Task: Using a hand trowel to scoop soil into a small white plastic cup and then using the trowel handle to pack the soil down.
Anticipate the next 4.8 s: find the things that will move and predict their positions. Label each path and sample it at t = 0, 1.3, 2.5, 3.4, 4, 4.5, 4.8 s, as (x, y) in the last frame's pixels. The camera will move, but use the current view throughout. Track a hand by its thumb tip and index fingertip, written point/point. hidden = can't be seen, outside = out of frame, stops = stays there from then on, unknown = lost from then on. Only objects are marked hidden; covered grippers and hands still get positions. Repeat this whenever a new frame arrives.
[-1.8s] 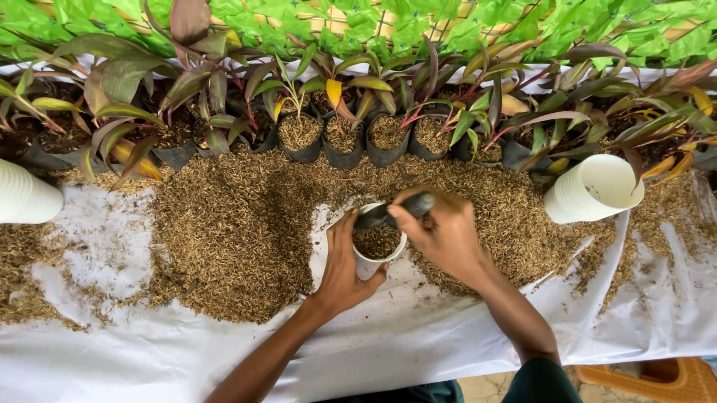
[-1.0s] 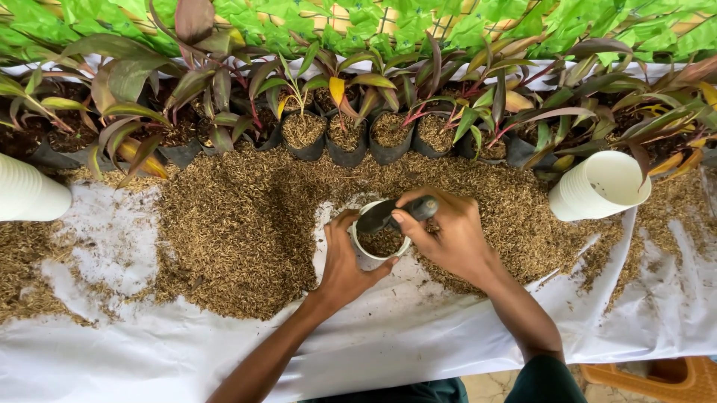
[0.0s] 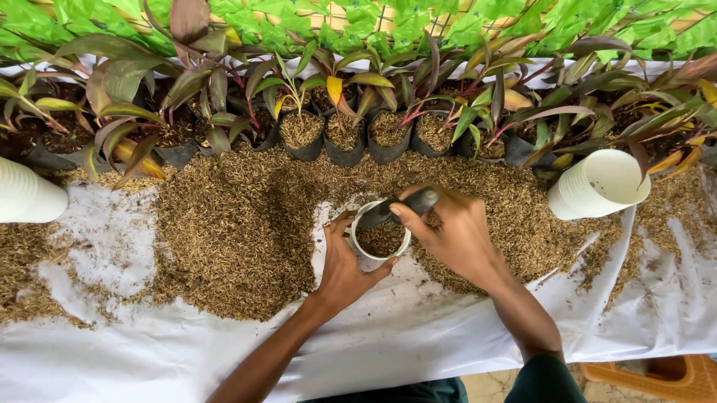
dark hand trowel: (397, 208) (394, 213) (411, 209) (407, 219) (403, 220) (412, 220) (414, 218)
left hand: (391, 263)/(356, 223) (384, 262)/(364, 211) (396, 264)/(367, 218) stops
right hand: (395, 210)/(402, 202) (392, 219)/(397, 210) (416, 205)/(417, 203) (402, 217)/(405, 217) (400, 217)/(403, 217) (398, 213)/(405, 216) (400, 216)/(412, 220)

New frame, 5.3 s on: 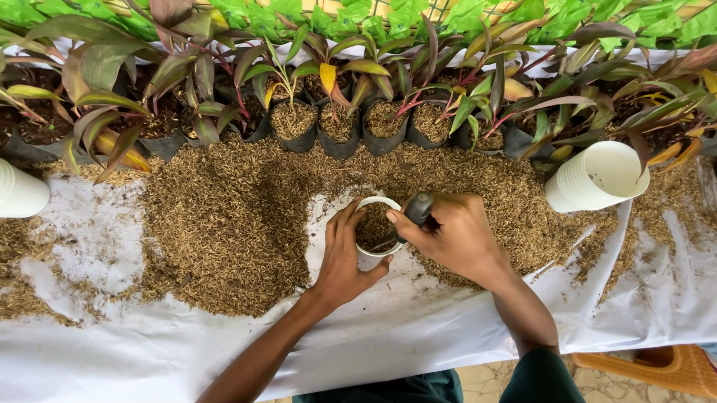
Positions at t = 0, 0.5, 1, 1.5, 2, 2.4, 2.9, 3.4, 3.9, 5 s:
dark hand trowel: (410, 217) (414, 216) (413, 214) (409, 207) (406, 211) (405, 205) (395, 206) (392, 207) (400, 213) (412, 202)
left hand: (388, 259)/(366, 210) (389, 258)/(376, 226) (387, 257)/(375, 227) (387, 257)/(376, 228) (388, 258)/(368, 219) (388, 255)/(365, 216) (386, 257)/(359, 208) (387, 257)/(358, 209) (390, 257)/(365, 212) (392, 255)/(371, 217)
right hand: (391, 215)/(407, 224) (403, 209)/(413, 214) (402, 210)/(417, 213) (393, 201)/(413, 210) (394, 209)/(412, 210) (402, 202)/(412, 201) (390, 204)/(400, 204) (387, 206)/(395, 206) (401, 211)/(404, 214) (398, 206)/(411, 206)

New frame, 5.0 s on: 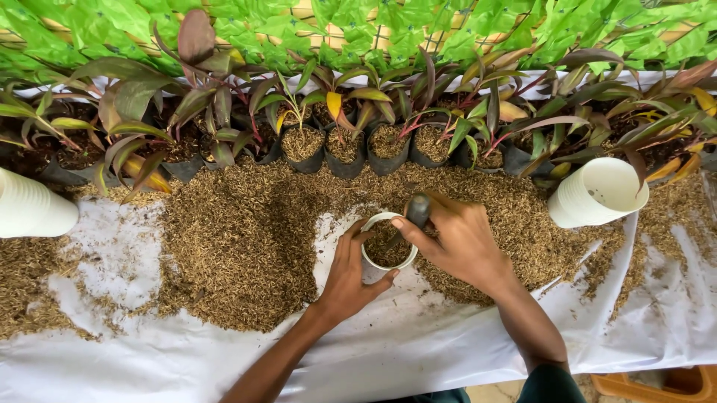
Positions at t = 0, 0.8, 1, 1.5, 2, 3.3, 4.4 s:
dark hand trowel: (413, 217) (409, 227) (407, 227) (405, 224) (412, 223) (397, 225) (405, 220)
left hand: (396, 270)/(376, 233) (396, 271)/(377, 236) (395, 270)/(377, 235) (396, 271)/(379, 235) (396, 270)/(377, 233) (391, 270)/(356, 217) (391, 274)/(375, 228)
right hand: (400, 220)/(413, 221) (391, 227)/(409, 231) (405, 220)/(410, 223) (393, 222)/(416, 231) (411, 219)/(415, 219) (390, 222)/(397, 223) (402, 217)/(408, 215)

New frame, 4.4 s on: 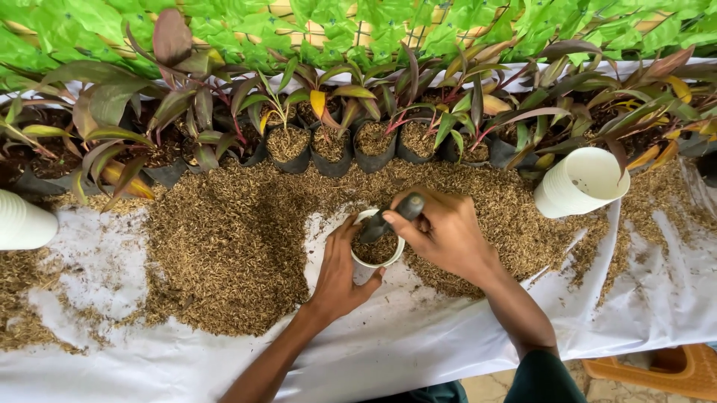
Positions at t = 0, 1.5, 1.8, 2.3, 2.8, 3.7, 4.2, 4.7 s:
small white plastic cup with soil: (374, 244) (362, 231) stops
dark hand trowel: (392, 217) (395, 212) (396, 210) (385, 218) (387, 215) (379, 214) stops
left hand: (381, 271)/(363, 226) (373, 253)/(343, 219) (372, 252)/(343, 220) (371, 251)/(349, 221) (370, 253)/(346, 222) (372, 251)/(340, 217) (372, 253)/(340, 217) (365, 253)/(342, 227)
right hand: (390, 214)/(395, 212) (389, 211)/(398, 218) (390, 209)/(399, 215) (371, 216)/(387, 226) (378, 216)/(390, 227) (372, 213)/(380, 226) (371, 219)/(380, 229) (364, 214)/(379, 226)

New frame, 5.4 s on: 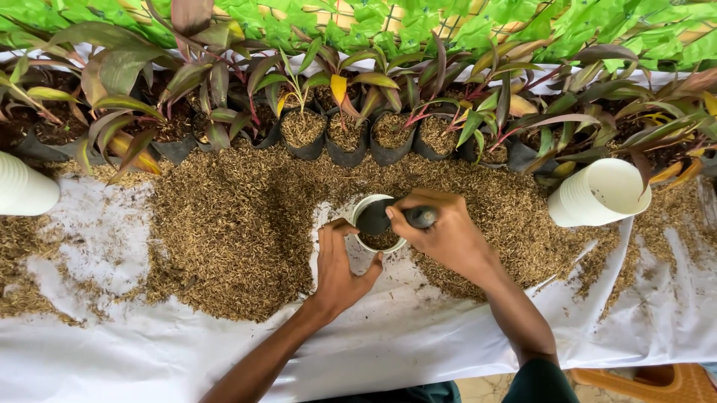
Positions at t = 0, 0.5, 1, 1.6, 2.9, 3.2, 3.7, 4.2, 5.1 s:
dark hand trowel: (395, 216) (402, 213) (401, 215) (410, 218) (406, 203) (404, 203) (404, 214) (408, 218) (409, 211)
left hand: (377, 256)/(358, 235) (378, 259)/(362, 240) (384, 265)/(372, 246) (382, 250)/(357, 207) (388, 253)/(366, 212) (389, 252)/(366, 213) (389, 252)/(367, 214) stops
right hand: (385, 214)/(397, 225) (395, 211)/(404, 223) (390, 213)/(405, 225) (403, 216)/(414, 228) (402, 207)/(412, 199) (403, 206)/(412, 191) (399, 219)/(410, 206) (401, 217)/(414, 210) (401, 213)/(414, 210)

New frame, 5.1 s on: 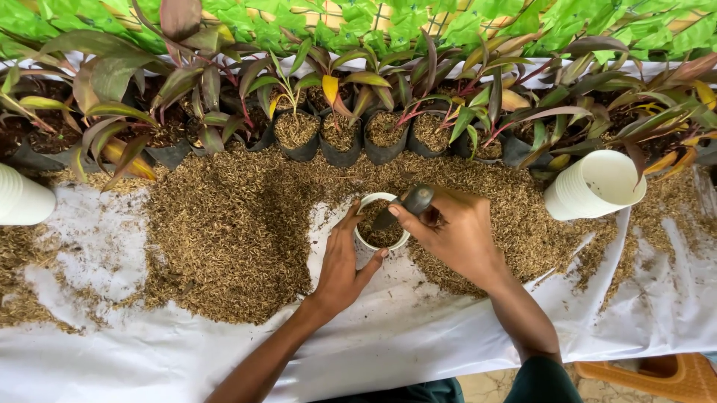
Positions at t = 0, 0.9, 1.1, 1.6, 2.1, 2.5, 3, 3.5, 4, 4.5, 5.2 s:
dark hand trowel: (403, 208) (400, 204) (398, 205) (416, 201) (409, 206) (413, 205) (410, 209) (419, 212) (419, 217) (421, 218) (425, 215)
left hand: (385, 251)/(365, 217) (386, 250)/(364, 212) (386, 250)/(364, 212) (386, 250)/(363, 209) (386, 261)/(362, 229) (386, 262)/(369, 243) (385, 259)/(371, 252) stops
right hand: (395, 210)/(409, 207) (394, 208)/(402, 198) (391, 213)/(401, 203) (410, 204)/(420, 193) (401, 210)/(414, 199) (404, 208)/(418, 201) (406, 213)/(415, 213) (411, 211)/(426, 218) (410, 218)/(427, 223) (408, 225)/(427, 230) (412, 218)/(431, 224)

